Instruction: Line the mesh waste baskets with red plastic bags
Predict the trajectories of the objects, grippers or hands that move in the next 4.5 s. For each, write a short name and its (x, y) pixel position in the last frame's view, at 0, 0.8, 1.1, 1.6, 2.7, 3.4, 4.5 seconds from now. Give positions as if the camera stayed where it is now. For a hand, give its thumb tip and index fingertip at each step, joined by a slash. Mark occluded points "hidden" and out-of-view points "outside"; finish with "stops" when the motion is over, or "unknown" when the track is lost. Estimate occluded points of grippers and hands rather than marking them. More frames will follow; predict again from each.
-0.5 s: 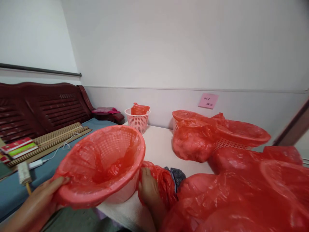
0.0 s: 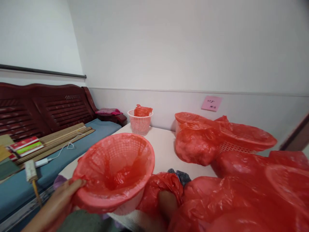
pink mesh waste basket: hidden (121, 178) (117, 183) (117, 183) (117, 167) (100, 155) (102, 163)
empty red plastic bag: hidden (122, 162) (123, 165) (124, 160) (173, 111) (189, 123) (175, 143)
crumpled red plastic bag: (161, 190) (151, 206) stops

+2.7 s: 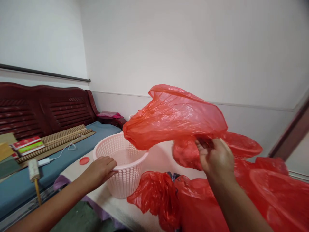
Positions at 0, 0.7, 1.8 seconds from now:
pink mesh waste basket: (122, 166) (108, 154) (108, 162)
empty red plastic bag: (174, 119) (186, 130) (175, 146)
left hand: (117, 170)/(113, 171) (107, 154)/(102, 157) (107, 161)/(104, 162)
right hand: (209, 136)/(211, 135) (236, 139)/(243, 135) (221, 145)/(223, 146)

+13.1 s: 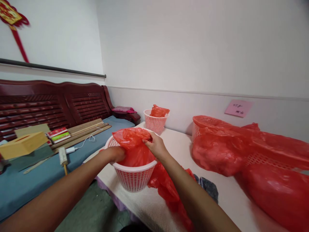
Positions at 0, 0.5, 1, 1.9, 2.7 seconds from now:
left hand: (131, 151)/(125, 152) (129, 144)/(132, 135) (100, 137)/(103, 131) (137, 139)/(140, 130) (131, 158)/(127, 136)
right hand: (144, 141)/(142, 134) (151, 143)/(145, 141) (174, 150)/(168, 145) (161, 175)/(154, 159) (151, 151)/(146, 138)

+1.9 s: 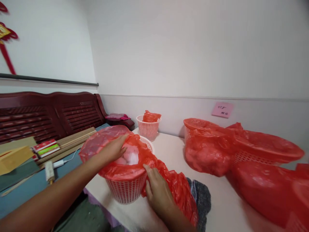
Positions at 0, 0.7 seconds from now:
left hand: (127, 146)/(130, 137) (119, 167)/(116, 144)
right hand: (150, 182)/(143, 165) (139, 158)/(134, 145)

